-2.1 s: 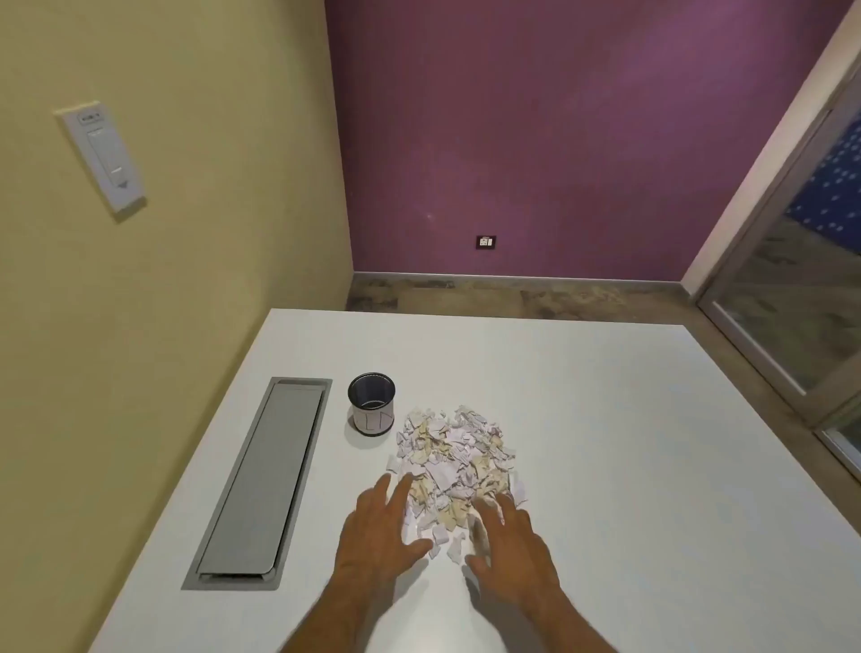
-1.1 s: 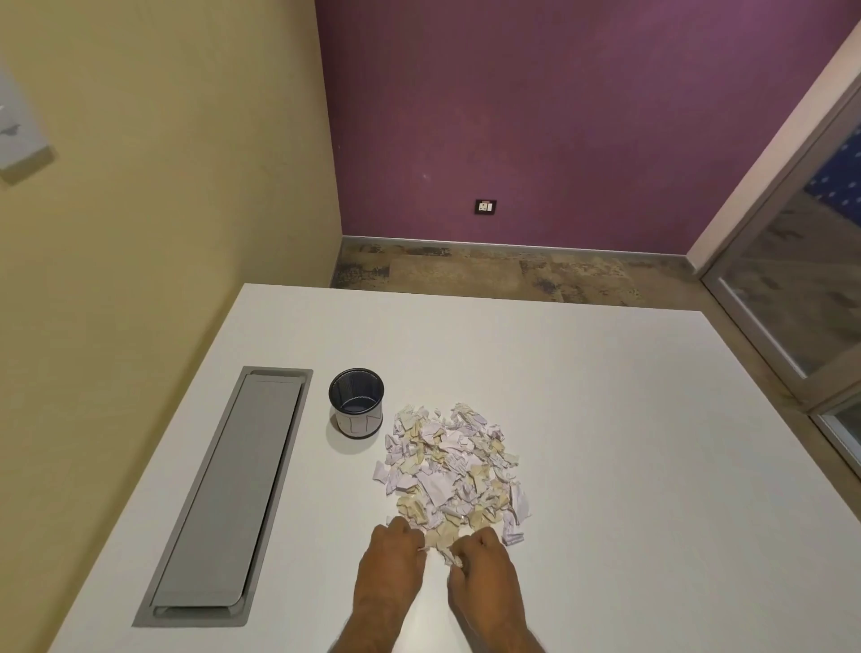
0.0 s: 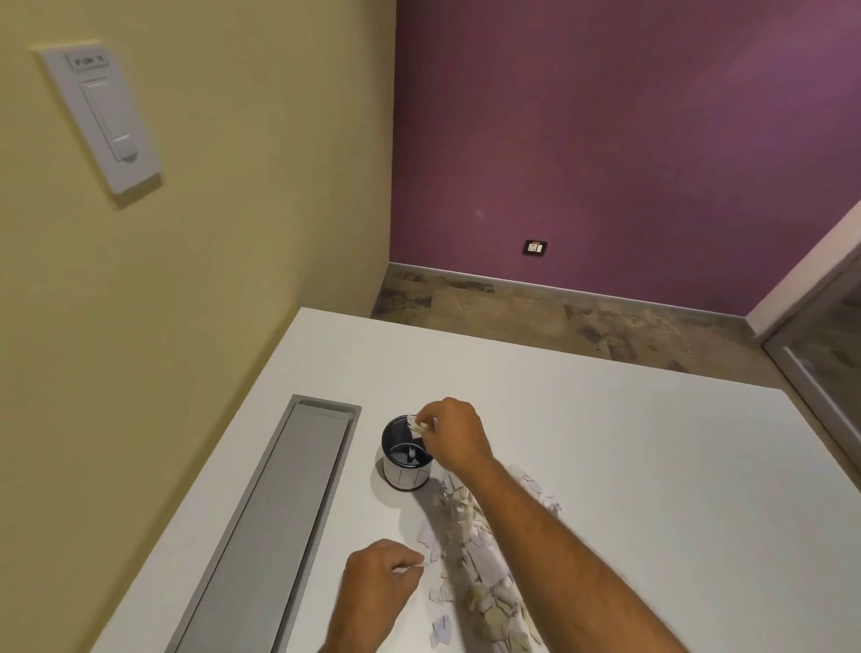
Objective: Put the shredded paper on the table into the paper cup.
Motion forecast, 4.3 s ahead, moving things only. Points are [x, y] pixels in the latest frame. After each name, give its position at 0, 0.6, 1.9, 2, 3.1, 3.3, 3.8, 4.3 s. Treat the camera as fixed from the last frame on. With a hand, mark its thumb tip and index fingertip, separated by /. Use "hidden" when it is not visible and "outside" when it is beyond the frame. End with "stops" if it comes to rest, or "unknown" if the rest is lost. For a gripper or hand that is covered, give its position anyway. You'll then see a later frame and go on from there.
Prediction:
shredded paper scraps: [418, 428] [412, 430] [497, 542] [496, 543] [418, 433] [414, 502] [409, 432] [494, 533]
left hand: [420, 569]/[426, 555] [414, 435]/[416, 429] [458, 614]/[462, 592] [455, 612]/[461, 597] [424, 555]/[428, 537] [421, 514]/[421, 498] [412, 438]/[414, 430] [465, 494]/[462, 481]
right hand: [432, 433]/[415, 423] [463, 446]/[439, 414] [482, 635]/[479, 610] [482, 631]/[475, 610] [418, 432]/[415, 425] [427, 445]/[414, 422] [466, 482]/[457, 465] [530, 561]/[530, 540]

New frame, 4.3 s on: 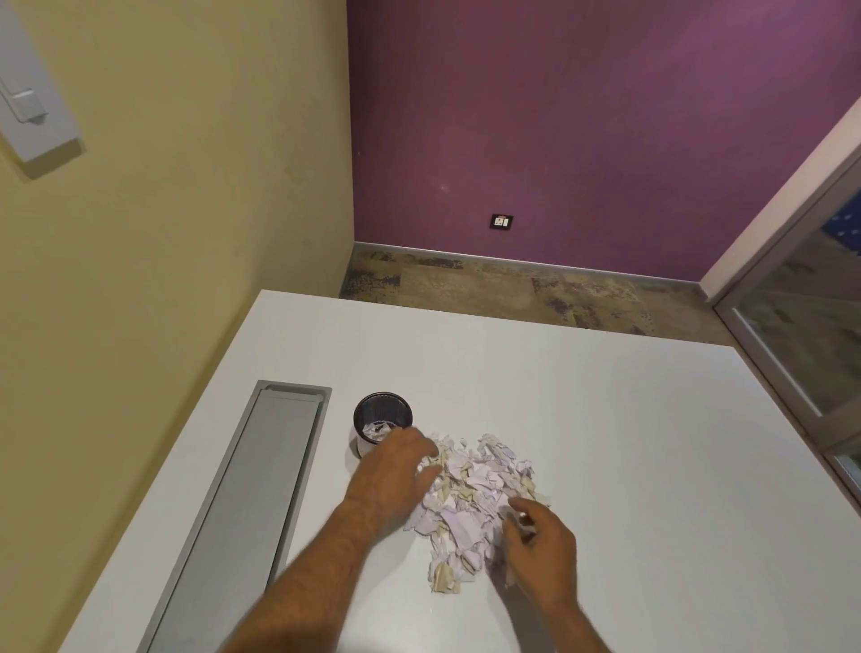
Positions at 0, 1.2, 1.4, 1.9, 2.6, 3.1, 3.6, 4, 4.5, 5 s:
shredded paper scraps: [472, 501] [474, 506] [474, 507] [406, 422] [396, 422] [476, 494] [476, 494] [478, 504] [471, 503] [401, 412]
left hand: [441, 465]/[438, 453] [432, 559]/[443, 545] [427, 553]/[436, 542] [403, 484]/[409, 477] [389, 412]/[398, 409] [434, 481]/[438, 463] [429, 600]/[435, 541] [421, 540]/[429, 533] [410, 540]/[421, 528] [408, 516]/[414, 496]
right hand: [507, 524]/[507, 504] [505, 589]/[496, 585] [497, 577]/[495, 566] [409, 411]/[402, 406] [429, 420]/[416, 406] [482, 519]/[482, 507] [473, 601]/[472, 546] [486, 571]/[476, 558] [494, 555]/[479, 544] [411, 414]/[405, 410]

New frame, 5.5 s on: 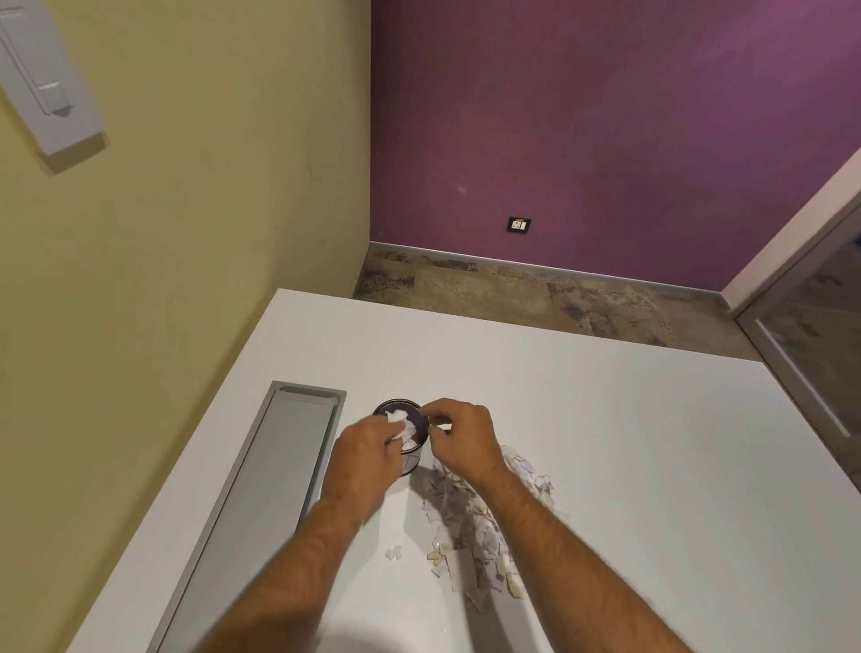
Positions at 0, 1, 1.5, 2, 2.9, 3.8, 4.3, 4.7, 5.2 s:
shredded paper scraps: [402, 429] [500, 510] [498, 518] [493, 517] [392, 429] [506, 509] [499, 507] [498, 511] [473, 506]
left hand: [394, 435]/[403, 417] [475, 593]/[462, 536] [457, 562]/[455, 567] [431, 565]/[433, 566] [383, 433]/[388, 421] [456, 560]/[468, 501] [448, 592]/[453, 542] [444, 567]/[448, 559] [433, 571]/[440, 561]
right hand: [441, 431]/[424, 415] [474, 614]/[489, 565] [493, 595]/[482, 587] [502, 575]/[488, 565] [425, 426]/[405, 414] [460, 605]/[461, 558] [462, 582]/[453, 560] [471, 587]/[452, 568] [456, 480]/[450, 462]

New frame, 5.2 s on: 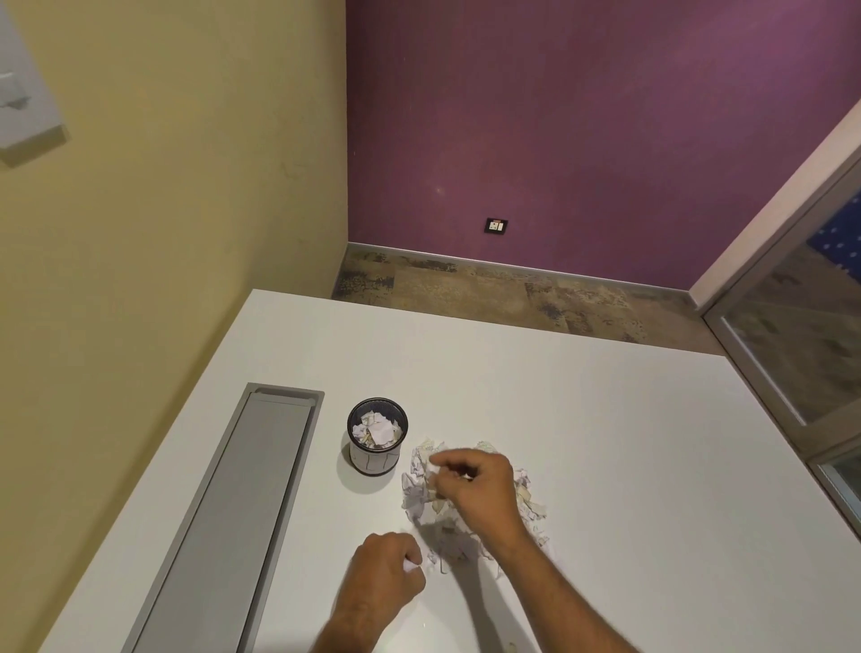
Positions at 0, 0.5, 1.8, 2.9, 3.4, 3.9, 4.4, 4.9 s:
shredded paper scraps: [451, 501] [377, 431] [472, 491] [464, 506] [378, 422] [371, 418] [471, 483] [471, 483]
left hand: [412, 568]/[419, 558] [391, 472]/[390, 458] [457, 587]/[454, 536] [432, 552]/[434, 545] [374, 469]/[374, 459] [362, 415]/[365, 404] [383, 423]/[387, 397] [429, 521]/[443, 475]
right hand: [433, 476]/[427, 458] [396, 421]/[381, 402] [465, 559]/[480, 539] [466, 534]/[470, 521] [394, 424]/[389, 414] [402, 431]/[381, 412] [450, 464]/[444, 438] [439, 585]/[441, 520]

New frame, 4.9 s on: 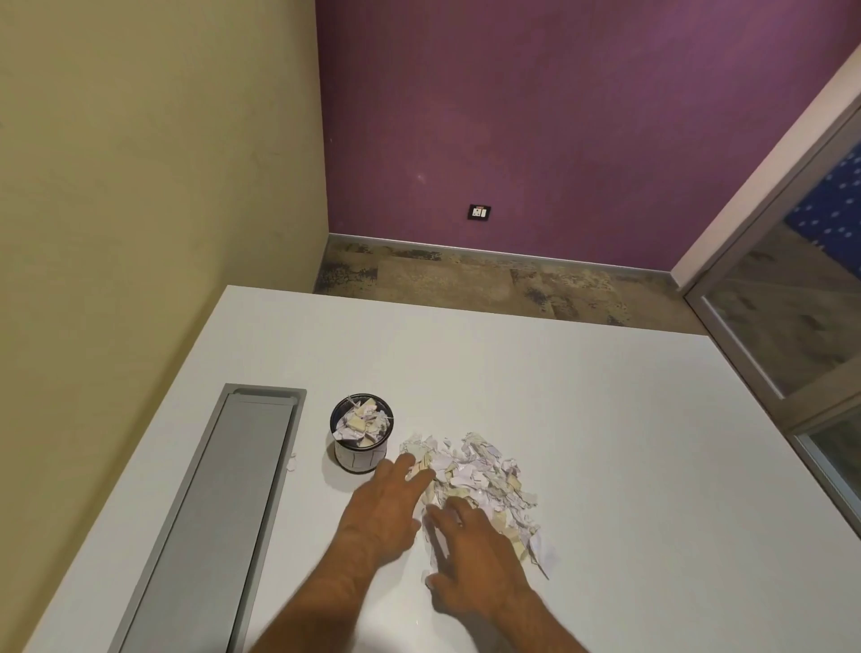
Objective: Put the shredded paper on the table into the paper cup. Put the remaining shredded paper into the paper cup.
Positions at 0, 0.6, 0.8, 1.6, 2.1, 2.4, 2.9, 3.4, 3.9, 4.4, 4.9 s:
shredded paper scraps: [475, 485] [468, 494] [468, 495] [330, 434] [286, 479] [292, 464] [327, 405] [466, 486] stops
left hand: [419, 518]/[432, 470] [396, 524]/[405, 520] [397, 532]/[402, 525] [349, 474]/[353, 462] [318, 488]/[319, 476] [324, 466]/[323, 454] [344, 410]/[346, 399] [373, 418]/[376, 410] [332, 467]/[298, 431] [376, 553]/[344, 489] [421, 594]/[405, 534]
right hand: [431, 582]/[431, 515] [437, 554]/[427, 547] [440, 553]/[427, 551] [366, 423]/[356, 421] [360, 426]/[361, 426] [357, 430]/[365, 438] [383, 414]/[362, 414] [450, 464]/[432, 458] [470, 582]/[475, 545] [448, 628]/[471, 603] [418, 591]/[454, 524]

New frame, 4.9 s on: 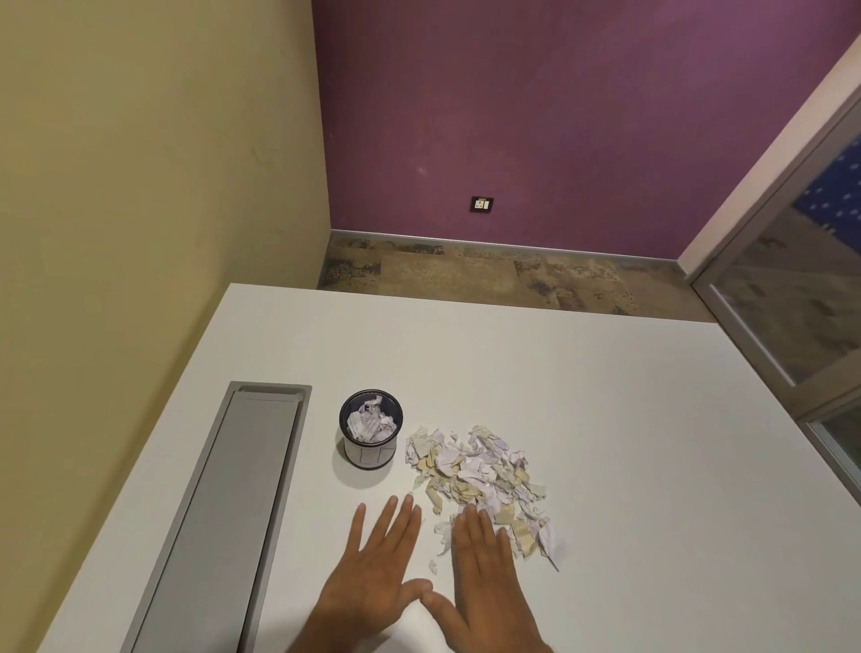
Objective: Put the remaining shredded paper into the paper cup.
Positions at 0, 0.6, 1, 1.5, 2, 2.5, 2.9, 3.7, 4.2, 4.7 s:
shredded paper scraps: [482, 479] [478, 478] [478, 486] [434, 480] [352, 408] [450, 480] [450, 480] [468, 483] [431, 504] [368, 423]
left hand: [431, 587]/[413, 528] [438, 544]/[445, 502] [422, 530]/[426, 538] [403, 486]/[411, 477] [353, 405]/[357, 394] [368, 416]/[380, 397] [390, 435]/[412, 415] [407, 520]/[417, 514] [396, 505]/[401, 503] [362, 439]/[367, 424]
right hand: [428, 584]/[462, 517] [445, 545]/[457, 508] [459, 544]/[449, 538] [441, 477]/[444, 466] [387, 407]/[373, 403] [440, 434]/[413, 410] [470, 524]/[473, 509] [479, 548]/[468, 543] [455, 498]/[457, 485] [380, 417]/[378, 406]

